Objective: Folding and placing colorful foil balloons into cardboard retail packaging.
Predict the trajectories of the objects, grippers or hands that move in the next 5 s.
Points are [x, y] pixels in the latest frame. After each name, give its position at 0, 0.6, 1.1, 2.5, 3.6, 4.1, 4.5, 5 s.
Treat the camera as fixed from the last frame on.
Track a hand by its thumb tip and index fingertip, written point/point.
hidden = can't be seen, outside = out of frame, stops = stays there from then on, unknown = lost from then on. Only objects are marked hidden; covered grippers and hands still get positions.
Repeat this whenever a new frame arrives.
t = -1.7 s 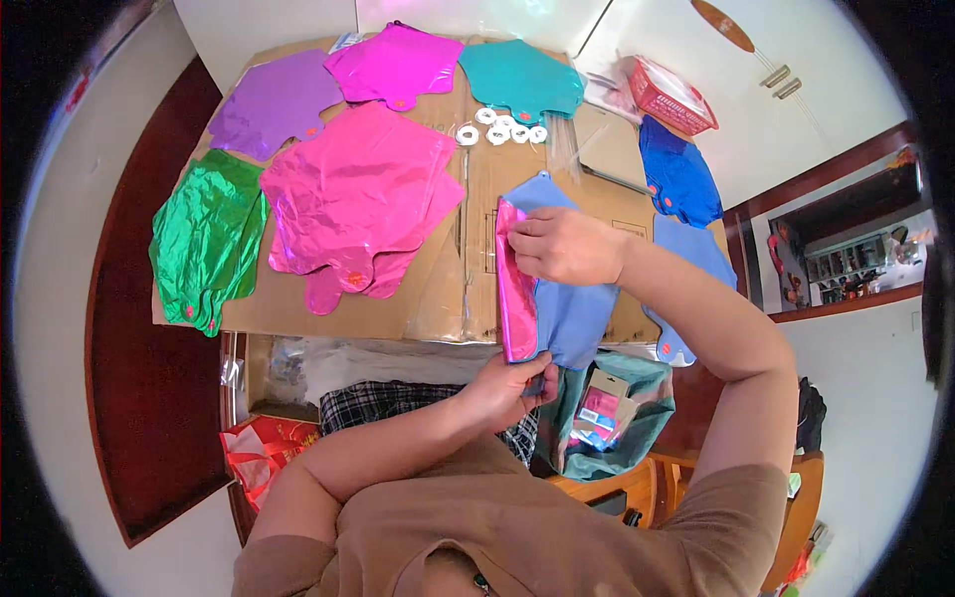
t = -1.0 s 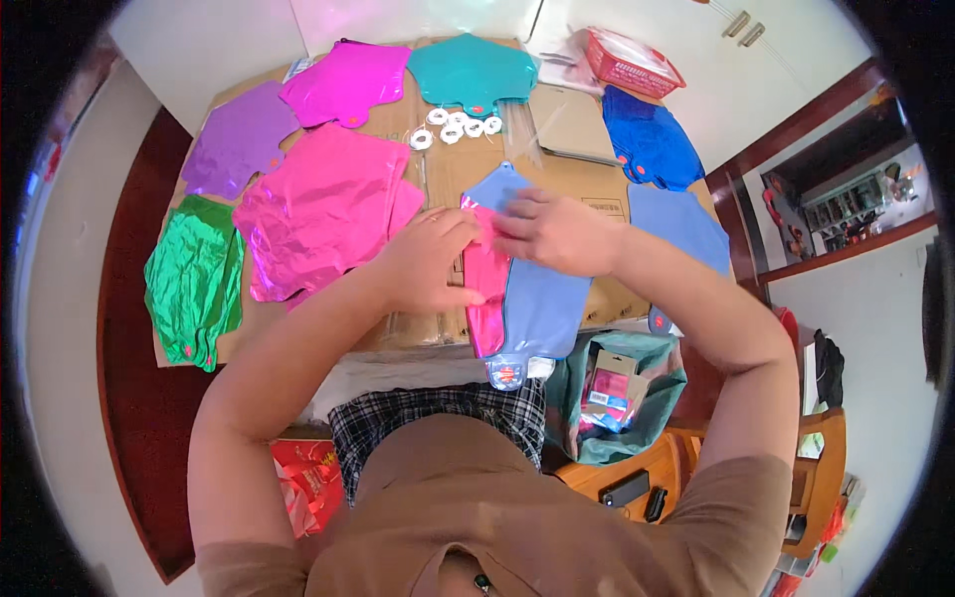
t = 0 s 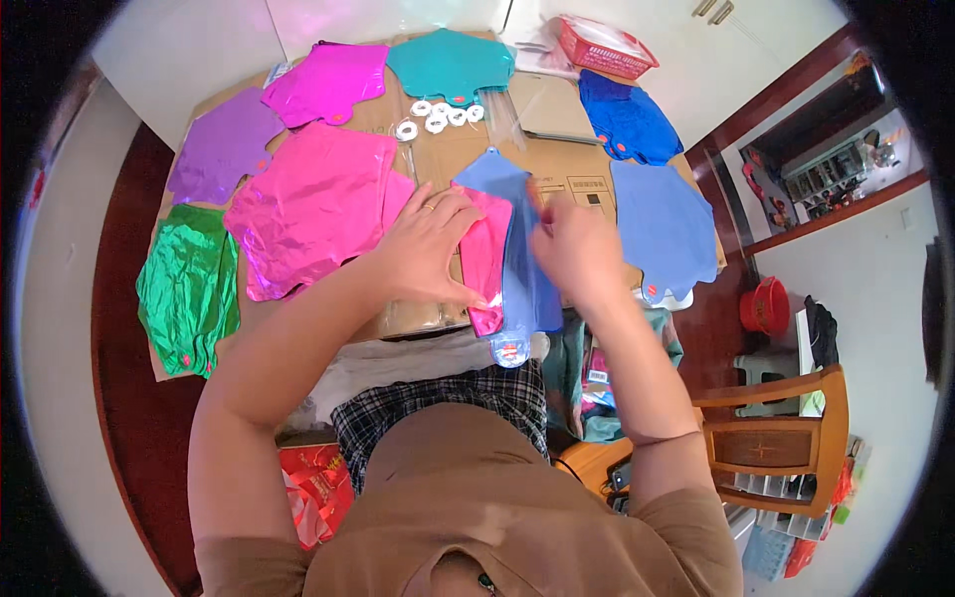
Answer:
pink and blue foil balloon bundle: [507, 257] [496, 253] [498, 252] [501, 233] [527, 316] [539, 335] [541, 356] [516, 310]
left hand: [473, 301]/[480, 210] [476, 298]/[484, 198] [477, 300]/[481, 213] [462, 230]/[471, 222] [494, 290]/[522, 276] [497, 296]/[526, 270] [483, 273]/[525, 242] [494, 292]/[503, 286]
right hand: [544, 225]/[556, 221] [495, 272]/[498, 236] [497, 252]/[503, 211] [512, 238]/[502, 234] [558, 278]/[546, 273] [575, 285]/[553, 266] [575, 297]/[591, 317] [572, 302]/[582, 245]

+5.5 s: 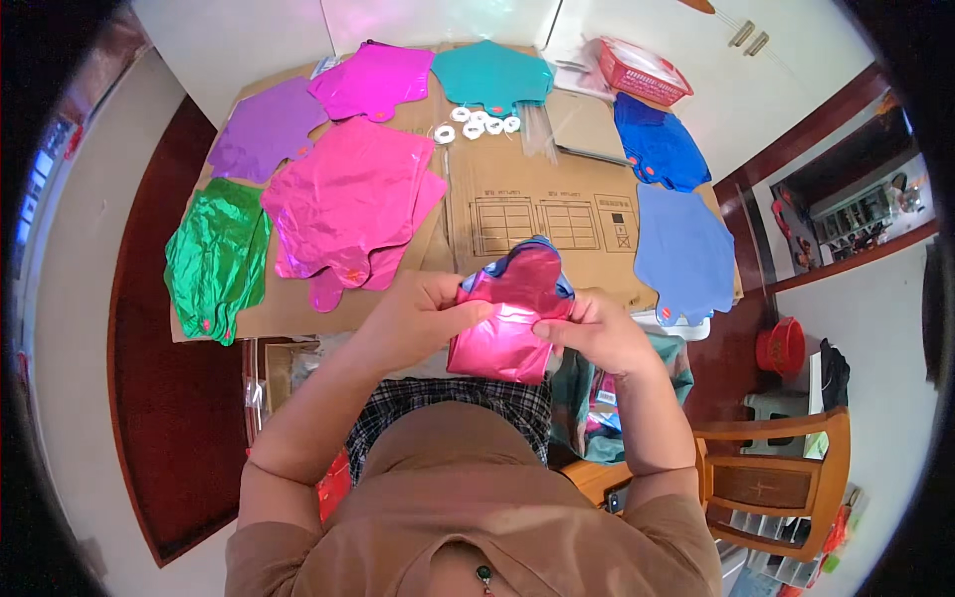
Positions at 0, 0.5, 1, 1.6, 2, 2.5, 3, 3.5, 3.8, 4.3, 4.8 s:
pink and blue foil balloon bundle: [510, 316] [527, 349] [523, 333] [656, 228] [668, 235] [701, 249] [696, 258] [713, 247] [714, 247] [534, 284] [523, 310]
cardboard packaging card with blue label: [585, 125] [585, 125] [585, 125] [585, 125] [592, 126] [591, 124] [599, 129] [612, 141] [616, 117] [519, 306] [526, 288]
left hand: [484, 317]/[493, 305] [472, 311]/[500, 308] [492, 289]/[501, 283] [575, 158]/[572, 155] [586, 150]/[579, 150] [580, 153]/[577, 152] [592, 152]/[585, 149] [598, 143]/[596, 143] [603, 121]/[599, 119] [466, 364]/[456, 346] [512, 338]/[520, 327]
right hand: [536, 326]/[529, 332] [586, 328]/[561, 309] [553, 336]/[539, 297] [652, 245]/[651, 231] [667, 253]/[665, 235] [697, 265]/[700, 244] [692, 272]/[694, 253] [709, 263]/[712, 234] [709, 260]/[714, 234] [546, 302]/[542, 285] [533, 332]/[536, 311]

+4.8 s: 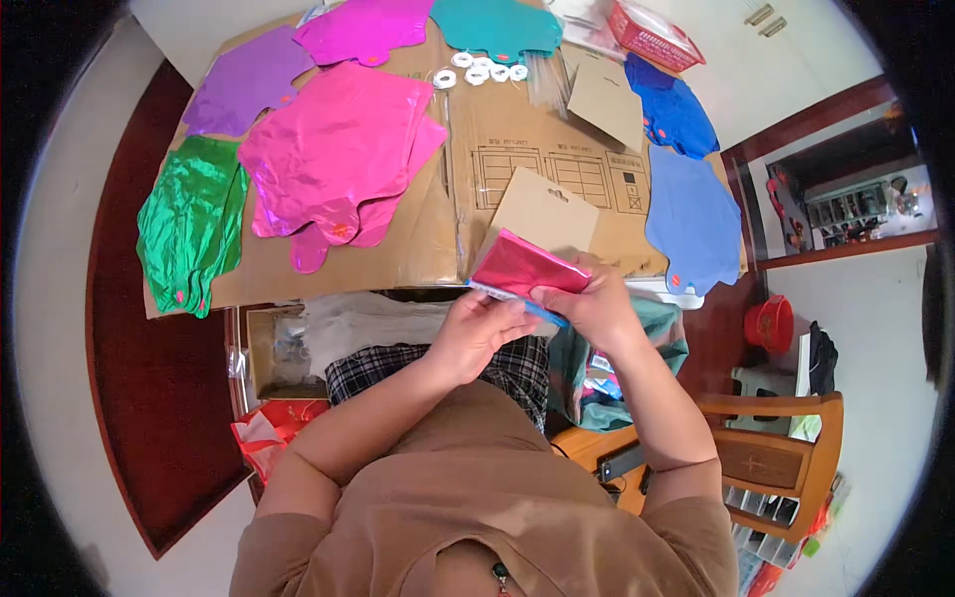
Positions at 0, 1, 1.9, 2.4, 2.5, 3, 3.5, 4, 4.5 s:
pink and blue foil balloon bundle: [528, 270] [525, 257] [511, 261] [508, 270] [508, 269] [514, 285] [494, 287] [494, 274] [493, 274]
cardboard packaging card with blue label: [534, 246] [532, 240] [535, 230] [513, 251] [514, 249] [518, 251] [504, 256] stops
small white ribbon roll: [445, 79] [445, 79] [445, 79] [445, 79] [445, 79] [544, 230] hidden hidden hidden
left hand: [516, 301]/[524, 289] [524, 284]/[532, 280] [523, 284]/[532, 279] [500, 294]/[510, 289] [502, 295]/[512, 288] [499, 307]/[512, 302] [490, 306]/[502, 306] [487, 303]/[495, 301] [485, 298]/[490, 297]
right hand: [540, 294]/[542, 272] [541, 281]/[524, 193] [512, 329]/[494, 231] [502, 174]/[488, 157] [469, 90]/[462, 77] [549, 221]/[544, 225] [512, 282]/[503, 287] [504, 279]/[498, 268] [545, 187]/[555, 149]

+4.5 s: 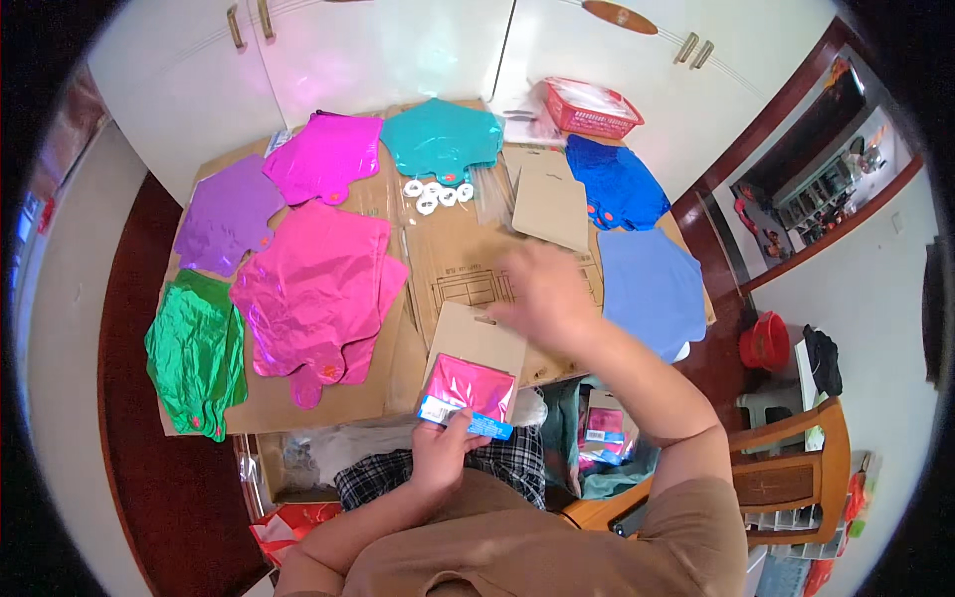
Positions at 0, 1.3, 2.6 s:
pink and blue foil balloon bundle: [470, 387] [472, 406] [553, 422]
cardboard packaging card with blue label: [475, 369] [479, 379] [550, 399]
clear plastic bag: hidden [520, 103] [503, 463]
left hand: [465, 408]/[471, 406] [465, 423]/[467, 429] [492, 465]/[482, 455]
right hand: [502, 305]/[505, 270] [532, 96]/[537, 105] [564, 421]/[553, 411]

